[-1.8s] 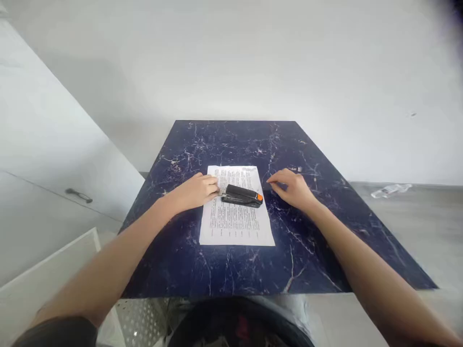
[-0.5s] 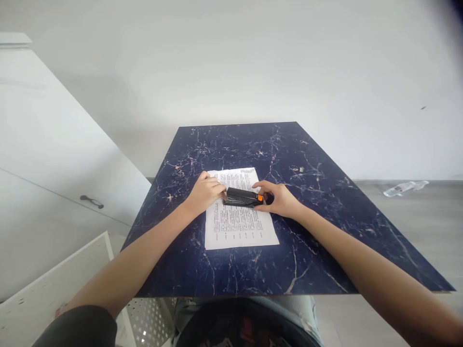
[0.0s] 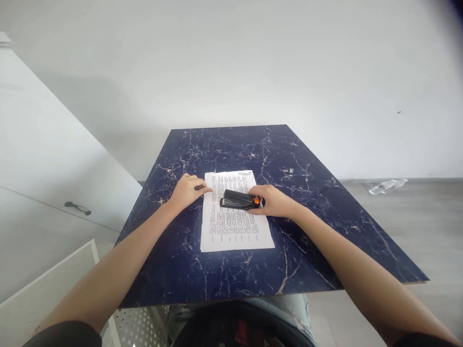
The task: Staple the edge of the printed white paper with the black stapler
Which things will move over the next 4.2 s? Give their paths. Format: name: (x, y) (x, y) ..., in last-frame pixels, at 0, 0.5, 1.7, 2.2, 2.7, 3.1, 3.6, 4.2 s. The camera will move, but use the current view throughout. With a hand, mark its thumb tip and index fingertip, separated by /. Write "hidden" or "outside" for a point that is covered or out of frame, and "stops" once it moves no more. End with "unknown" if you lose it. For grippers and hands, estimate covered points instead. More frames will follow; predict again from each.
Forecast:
black stapler with orange button: (241, 200) (296, 218) (317, 216) stops
printed white paper: (234, 212) (287, 229) (310, 227) stops
right hand: (251, 210)/(251, 203) (305, 228)/(306, 222) (335, 190)/(338, 188) (329, 191)/(331, 189) (335, 188)/(337, 186) (340, 185)/(343, 187) (326, 188)/(332, 196) (336, 227)/(302, 202)

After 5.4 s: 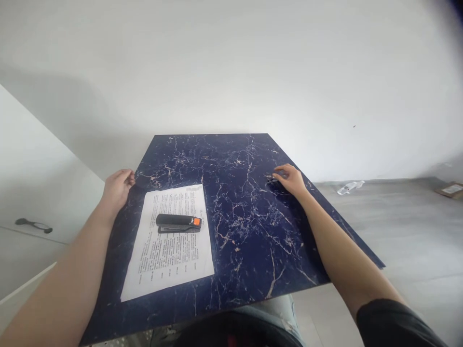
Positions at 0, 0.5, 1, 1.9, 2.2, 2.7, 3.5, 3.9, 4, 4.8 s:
black stapler with orange button: (179, 224) (179, 224) (179, 224) (179, 224) (179, 224) (177, 225) (224, 210) (262, 183) (268, 187) (258, 197)
printed white paper: (171, 238) (171, 238) (171, 238) (171, 238) (171, 238) (174, 238) (223, 222) (223, 219) (223, 220) (217, 214)
small strip of staples: (274, 176) (270, 175) (231, 176) (158, 180) stops
left hand: (135, 170)/(131, 174) (135, 172)/(133, 175) (138, 172)/(138, 177) (135, 172)/(137, 177) (136, 172)/(138, 177) (140, 172)/(141, 178) (154, 176)/(154, 180) (228, 209)/(232, 208) (237, 225)/(243, 222) (235, 247)/(251, 223)
right hand: (268, 173)/(269, 168) (272, 176)/(269, 175) (321, 172)/(319, 176) (161, 180)/(158, 177) (157, 175)/(157, 176) (181, 229)/(171, 222) (228, 214)/(221, 206) (262, 189)/(259, 181) (267, 190)/(265, 183) (261, 199)/(251, 194)

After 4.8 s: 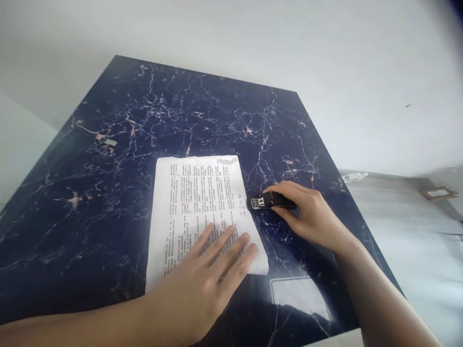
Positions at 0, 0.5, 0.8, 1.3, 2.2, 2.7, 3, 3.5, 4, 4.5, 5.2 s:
black stapler with orange button: (273, 201) (277, 201) (275, 203) (275, 204) (268, 204) (267, 203) (266, 203) (265, 203) (263, 204) (261, 206) (257, 205)
left hand: (225, 282)/(258, 253) (228, 281)/(254, 252) (236, 292)/(258, 260) (240, 259)/(253, 234) (251, 262)/(259, 231) (254, 260)/(260, 229) (254, 261)/(260, 229) (254, 261)/(261, 229) (255, 260)/(260, 229) (255, 261)/(260, 232) (262, 267)/(258, 232)
right hand: (279, 205)/(263, 195) (281, 205)/(266, 195) (277, 208)/(261, 196) (271, 211)/(261, 196) (274, 190)/(260, 197) (273, 190)/(259, 197) (270, 191)/(258, 197) (269, 191)/(258, 197) (267, 192)/(260, 198) (264, 194)/(259, 195) (262, 195)/(262, 201)

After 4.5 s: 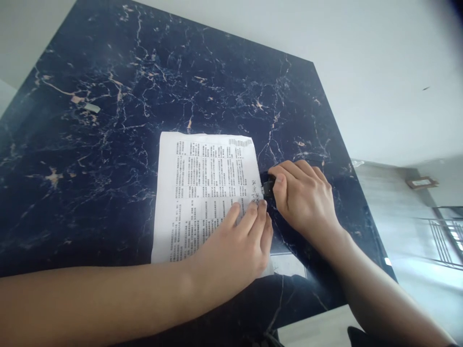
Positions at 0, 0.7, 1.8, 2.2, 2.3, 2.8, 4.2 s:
black stapler with orange button: (270, 189) (265, 188) (286, 177) (290, 175) (289, 176) (238, 177) (221, 173)
printed white paper: (209, 197) (209, 198) (220, 208) (231, 220) (236, 225) hidden hidden
left hand: (263, 245)/(269, 216) (271, 251)/(266, 216) (270, 248)/(265, 215) (264, 236)/(261, 203) (262, 232)/(260, 201) (79, 105)/(104, 99) (77, 101)/(94, 101)
right hand: (277, 177)/(269, 177) (274, 177)/(272, 184) (307, 159)/(310, 181) (298, 190)/(296, 177) (298, 194)/(298, 180) (249, 199)/(257, 193) (259, 193)/(235, 177)

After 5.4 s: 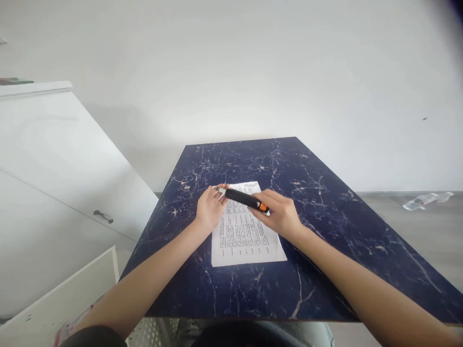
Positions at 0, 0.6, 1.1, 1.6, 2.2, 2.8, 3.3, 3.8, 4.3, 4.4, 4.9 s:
black stapler with orange button: (246, 200) (241, 200) (241, 204) (242, 213) (236, 210) (236, 210) (236, 210) (237, 211) (246, 205) stops
small strip of staples: hidden hidden hidden hidden (285, 176) (306, 179) stops
left hand: (214, 186)/(221, 187) (217, 186)/(223, 182) (205, 179)/(201, 172) (243, 213)/(239, 200) (197, 182)/(199, 178) (186, 187)/(190, 186) (189, 187)/(190, 187) (212, 185)/(212, 184) (222, 196)/(222, 194) (224, 201)/(225, 197) (226, 204)/(227, 200)
right hand: (254, 207)/(250, 201) (256, 215)/(238, 216) (246, 208)/(247, 202) (253, 212)/(240, 206) (286, 180)/(284, 177) (307, 180)/(307, 177) (306, 177)/(305, 176) (242, 216)/(239, 203) (252, 211)/(251, 205) stops

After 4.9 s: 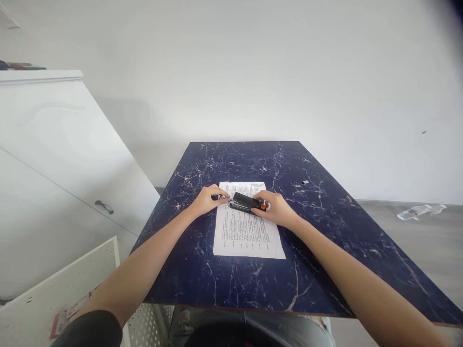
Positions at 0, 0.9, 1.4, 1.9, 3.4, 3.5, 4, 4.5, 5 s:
black stapler with orange button: (248, 203) (248, 204) (248, 203) (248, 204) (317, 217) (331, 218) (325, 222) stops
printed white paper: (247, 219) (247, 219) (247, 219) (247, 219) (313, 234) (327, 235) stops
left hand: (229, 200)/(230, 197) (227, 202)/(229, 199) (225, 202)/(228, 198) (226, 201)/(226, 196) (220, 194)/(223, 193) (221, 194)/(224, 194) (217, 196)/(208, 199) (218, 197)/(211, 201) (219, 197)/(212, 201)
right hand: (255, 208)/(254, 203) (255, 209)/(254, 203) (254, 209)/(254, 203) (257, 215)/(254, 206) (319, 227)/(325, 223) (331, 229)/(336, 226) (304, 201)/(307, 199) (227, 205)/(229, 210) (225, 209)/(231, 213)

